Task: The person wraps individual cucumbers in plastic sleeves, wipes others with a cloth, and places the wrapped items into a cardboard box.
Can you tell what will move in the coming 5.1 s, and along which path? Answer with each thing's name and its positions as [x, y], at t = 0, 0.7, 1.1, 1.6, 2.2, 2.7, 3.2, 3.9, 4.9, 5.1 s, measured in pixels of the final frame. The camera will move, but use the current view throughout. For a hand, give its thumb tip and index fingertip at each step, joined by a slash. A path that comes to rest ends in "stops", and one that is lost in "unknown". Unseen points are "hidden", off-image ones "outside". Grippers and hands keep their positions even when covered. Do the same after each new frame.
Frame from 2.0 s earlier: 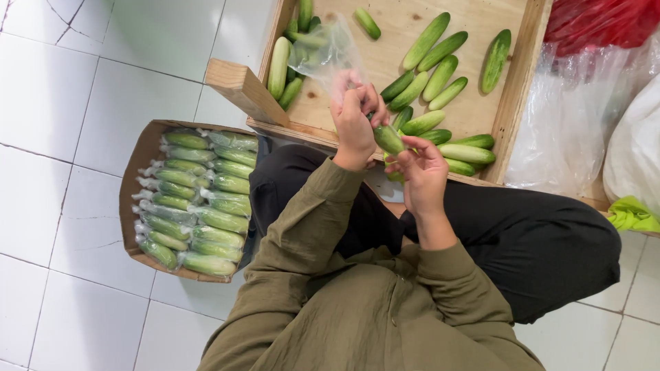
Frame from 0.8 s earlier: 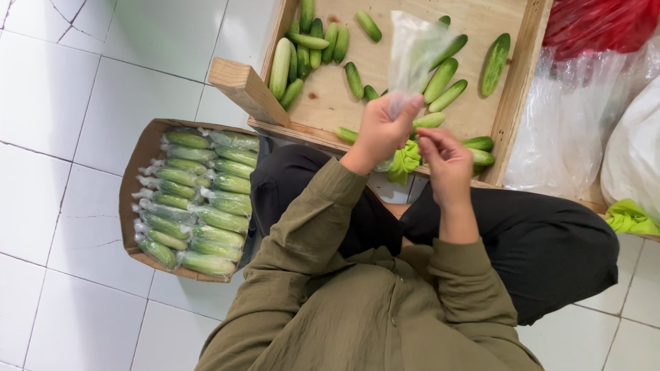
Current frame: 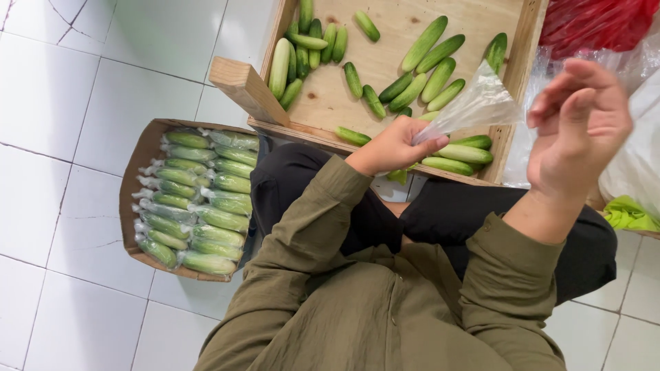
cucumber in clear plastic sleeve: [412, 149] [388, 178] [382, 187] [377, 181] [375, 176] [416, 147] [422, 131] [449, 173] [426, 134] [422, 125]
left hand: [446, 142]/[415, 149] [453, 151]/[419, 165] [447, 153]/[420, 175] [442, 156]/[401, 173] [440, 175]/[409, 173] [445, 152]/[422, 155] [442, 136]/[434, 127] [459, 140]/[456, 144] [436, 121]/[429, 114] [433, 116]/[428, 110]
right hand: [578, 88]/[568, 70] [532, 87]/[536, 98] [437, 158]/[430, 118] [539, 108]/[549, 99] [458, 151]/[449, 157] [461, 155]/[449, 143] [490, 132]/[473, 117] [441, 144]/[440, 139] [408, 133]/[412, 123] [410, 132]/[412, 126]

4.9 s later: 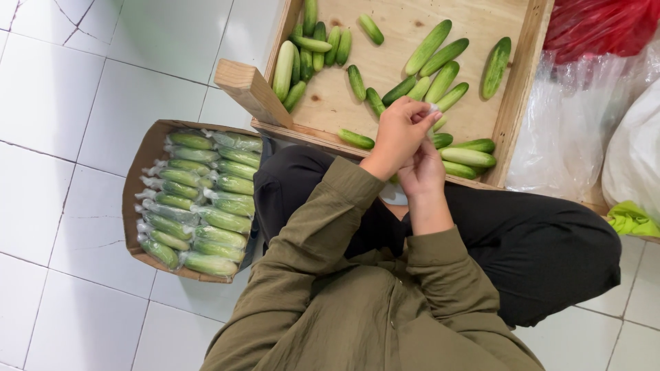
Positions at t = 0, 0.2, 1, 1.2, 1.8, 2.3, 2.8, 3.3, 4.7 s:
cucumber in clear plastic sleeve: [429, 129] [425, 120] [433, 126] [435, 135] [427, 141] [415, 152] [417, 163] [424, 165] [301, 117]
left hand: [440, 116]/[433, 109] [436, 111]/[432, 105] [436, 118]/[435, 117] [446, 130]/[441, 124] [441, 142]/[440, 132] [442, 124]/[447, 111] [449, 136]/[460, 127] [459, 136]/[475, 122] [234, 142]/[226, 128]
right hand: [412, 128]/[416, 119] [413, 127]/[416, 121] [443, 122]/[444, 122] [453, 122]/[455, 123] [444, 129]/[448, 125] [451, 127]/[446, 131] [455, 128]/[452, 128] [480, 123]/[476, 129] [285, 153]/[293, 143]

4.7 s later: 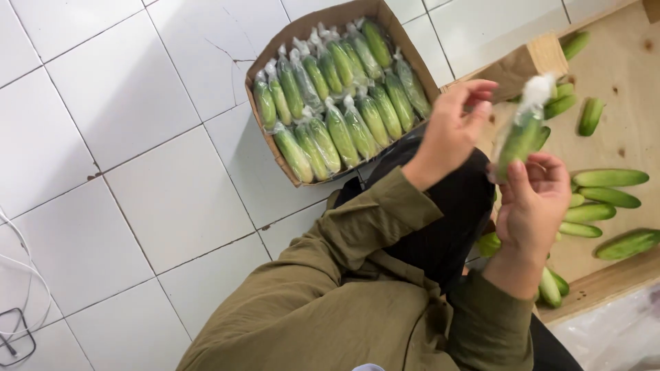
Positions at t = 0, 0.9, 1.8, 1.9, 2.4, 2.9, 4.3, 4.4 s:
cucumber in clear plastic sleeve: [521, 136] [346, 83] [351, 57] stops
lime green cloth: [489, 244] [489, 244] [489, 244] [489, 244] [509, 244] [493, 238] [592, 300] [589, 298]
light green cucumber: [490, 180] [490, 180] [490, 180] [490, 180] [489, 191] [488, 202] [657, 297] [659, 295]
left hand: [487, 108]/[497, 90] [340, 88]/[336, 77] [347, 92]/[349, 85] [371, 94]/[377, 88] [598, 224]/[602, 216] [488, 183]/[480, 180] [637, 263]/[641, 273] [639, 254]/[651, 272]
right hand: [515, 161]/[532, 161] [354, 82]/[352, 66] [435, 102]/[438, 89] [483, 139]/[482, 129] [516, 253]/[538, 248] [493, 250]/[511, 244] [623, 325]/[617, 310] [622, 321]/[612, 308]

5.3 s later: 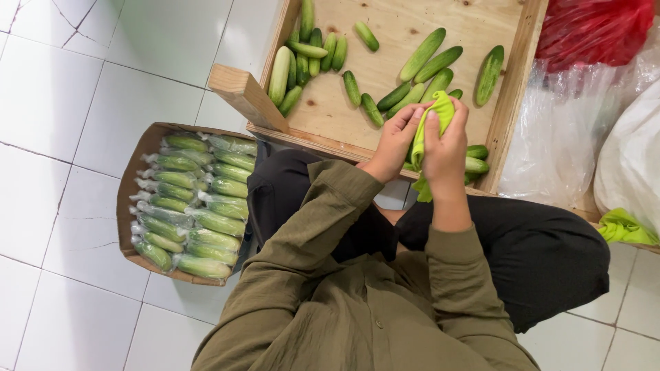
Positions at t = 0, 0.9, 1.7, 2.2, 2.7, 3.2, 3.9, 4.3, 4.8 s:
lime green cloth: [430, 129] [438, 136] [437, 131] [412, 143] [432, 126] [422, 137] [406, 143] [420, 137] [420, 130]
light green cucumber: [418, 139] [425, 139] [423, 137] [420, 120] [421, 135] [414, 135] [408, 124] [413, 137] [413, 136]
left hand: [421, 106]/[436, 99] [430, 122]/[437, 120] [434, 118]/[436, 110] [412, 101]/[421, 104] [426, 113]/[431, 119] [421, 111]/[425, 117] [402, 105]/[405, 109] [415, 114]/[418, 124] [413, 114]/[415, 121]
right hand: [430, 111]/[444, 97] [442, 114]/[444, 123] [447, 113]/[438, 114] [411, 138]/[433, 116] [437, 111]/[434, 118] [424, 130]/[442, 110] [408, 145]/[425, 121] [422, 131]/[440, 109] [422, 121]/[433, 107]

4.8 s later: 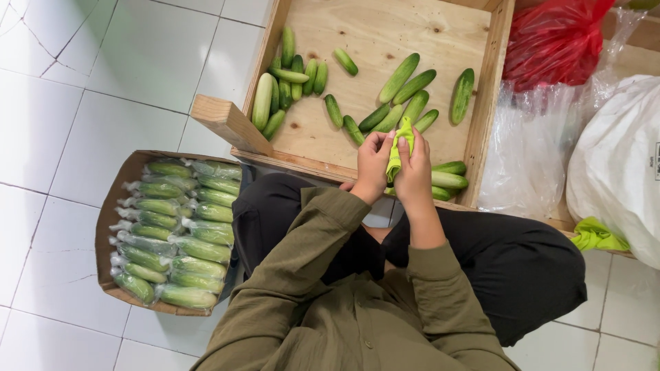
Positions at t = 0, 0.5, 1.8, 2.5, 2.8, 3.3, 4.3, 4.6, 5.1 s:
lime green cloth: [399, 147] [392, 159] [424, 150] [385, 156] [412, 135] [380, 166] [387, 168] [407, 146] [383, 177]
light green cucumber: [394, 153] [388, 156] [410, 165] [389, 137] [400, 164] [384, 135] [387, 131] [400, 156] [386, 139]
left hand: [392, 132]/[395, 138] [388, 129]/[393, 136] [422, 156]/[423, 145] [382, 120]/[387, 126] [407, 133]/[410, 138] [376, 110]/[384, 111] [372, 116]/[383, 113] [394, 129]/[407, 133] [374, 121]/[377, 135]
right hand: [401, 139]/[410, 125] [394, 160]/[409, 134] [432, 143]/[427, 132] [389, 158]/[406, 129] [423, 122]/[423, 109] [386, 166]/[402, 137] [390, 170]/[398, 140] [414, 139]/[419, 118] [383, 170]/[398, 141]

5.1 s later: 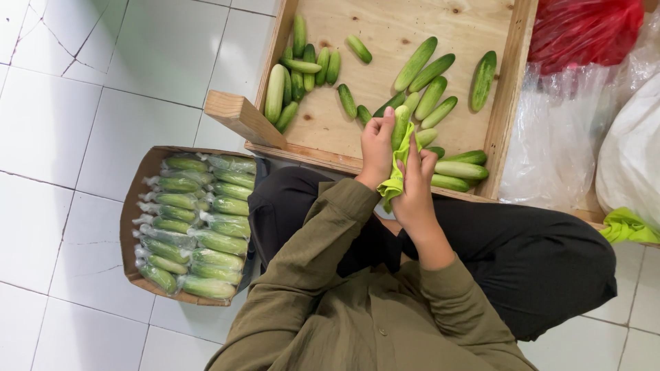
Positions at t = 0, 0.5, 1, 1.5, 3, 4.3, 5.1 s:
lime green cloth: [397, 170] [406, 143] [399, 176] [417, 169] [423, 141] [436, 140] [410, 149]
light green cucumber: [400, 130] [402, 142] [404, 128] [392, 123] [415, 144] [421, 159] [414, 133]
left hand: [387, 111]/[390, 126] [401, 112]/[404, 129] [394, 104]/[408, 122] [380, 95]/[410, 103] [417, 117]/[423, 126] [436, 133]/[436, 136] [408, 115]/[412, 126]
right hand: [396, 162]/[412, 132] [408, 140]/[421, 117] [404, 163]/[405, 159] [439, 162]/[425, 155] [419, 141]/[444, 117] [448, 119]/[439, 136] [402, 150]/[436, 115]

